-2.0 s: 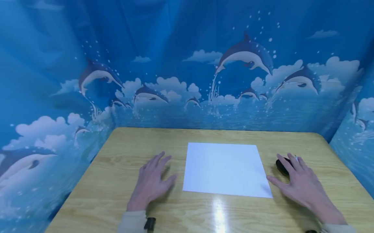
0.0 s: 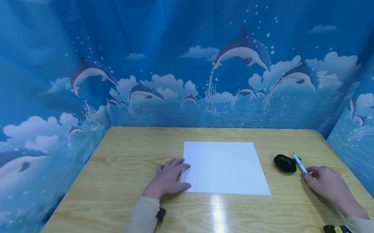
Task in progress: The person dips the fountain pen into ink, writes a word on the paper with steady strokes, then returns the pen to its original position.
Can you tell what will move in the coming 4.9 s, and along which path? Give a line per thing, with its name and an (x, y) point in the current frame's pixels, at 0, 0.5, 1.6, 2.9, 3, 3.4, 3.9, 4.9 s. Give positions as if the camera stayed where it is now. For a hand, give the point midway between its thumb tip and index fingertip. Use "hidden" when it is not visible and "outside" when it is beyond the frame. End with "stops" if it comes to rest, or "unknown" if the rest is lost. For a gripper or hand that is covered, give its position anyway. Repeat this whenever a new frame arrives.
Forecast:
light blue fountain pen: (300, 164) (300, 165) (306, 170) (305, 172) (306, 172) (305, 171) stops
right hand: (306, 171) (306, 172) (307, 171) (305, 172) (305, 172) (303, 171) (301, 168) (297, 167)

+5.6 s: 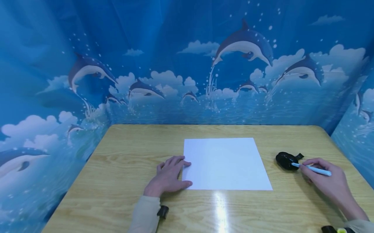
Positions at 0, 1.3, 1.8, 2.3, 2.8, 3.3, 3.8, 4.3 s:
light blue fountain pen: (310, 169) (307, 167) (308, 161) (288, 155) (271, 152) (256, 151) (246, 152) (234, 150)
right hand: (300, 166) (294, 165) (291, 155) (272, 149) (256, 147) (243, 147) (234, 149) (223, 149)

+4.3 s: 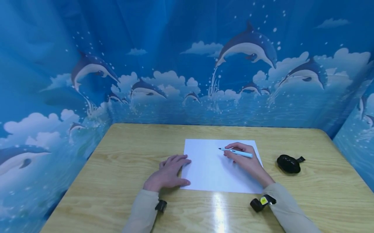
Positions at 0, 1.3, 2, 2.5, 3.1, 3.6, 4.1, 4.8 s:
light blue fountain pen: (236, 152) (214, 150) (210, 151) (210, 151) (210, 152) (213, 152) (216, 152) (219, 152)
right hand: (225, 150) (204, 150) (201, 152) (201, 152) (202, 153) (204, 153) (207, 153) (210, 153)

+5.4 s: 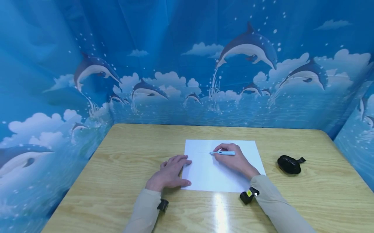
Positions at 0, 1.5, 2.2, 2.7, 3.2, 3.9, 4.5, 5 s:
light blue fountain pen: (223, 153) (230, 153) (233, 153) (235, 154) (237, 154) (239, 154) (242, 153) (245, 154)
right hand: (213, 154) (220, 154) (223, 154) (226, 155) (228, 155) (230, 154) (233, 154) (236, 154)

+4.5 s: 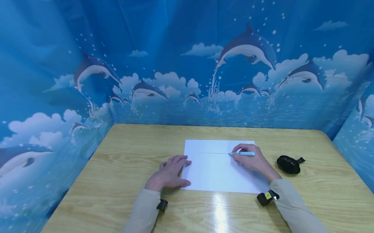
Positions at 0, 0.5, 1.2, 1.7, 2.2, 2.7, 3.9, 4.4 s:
light blue fountain pen: (242, 153) (245, 154) (249, 155) (249, 155) (252, 155) (254, 156) (238, 149) (233, 148)
right hand: (232, 154) (235, 154) (239, 155) (240, 155) (242, 155) (244, 155) (229, 149) (224, 148)

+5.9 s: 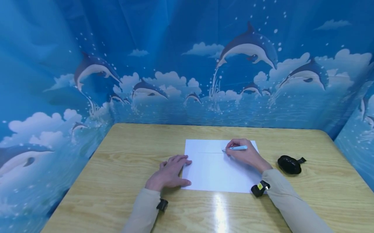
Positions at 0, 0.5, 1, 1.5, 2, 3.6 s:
light blue fountain pen: (235, 149) (236, 150) (236, 150) (236, 151) (236, 152) (233, 159)
right hand: (225, 150) (226, 151) (226, 153) (226, 154) (226, 155) (224, 163)

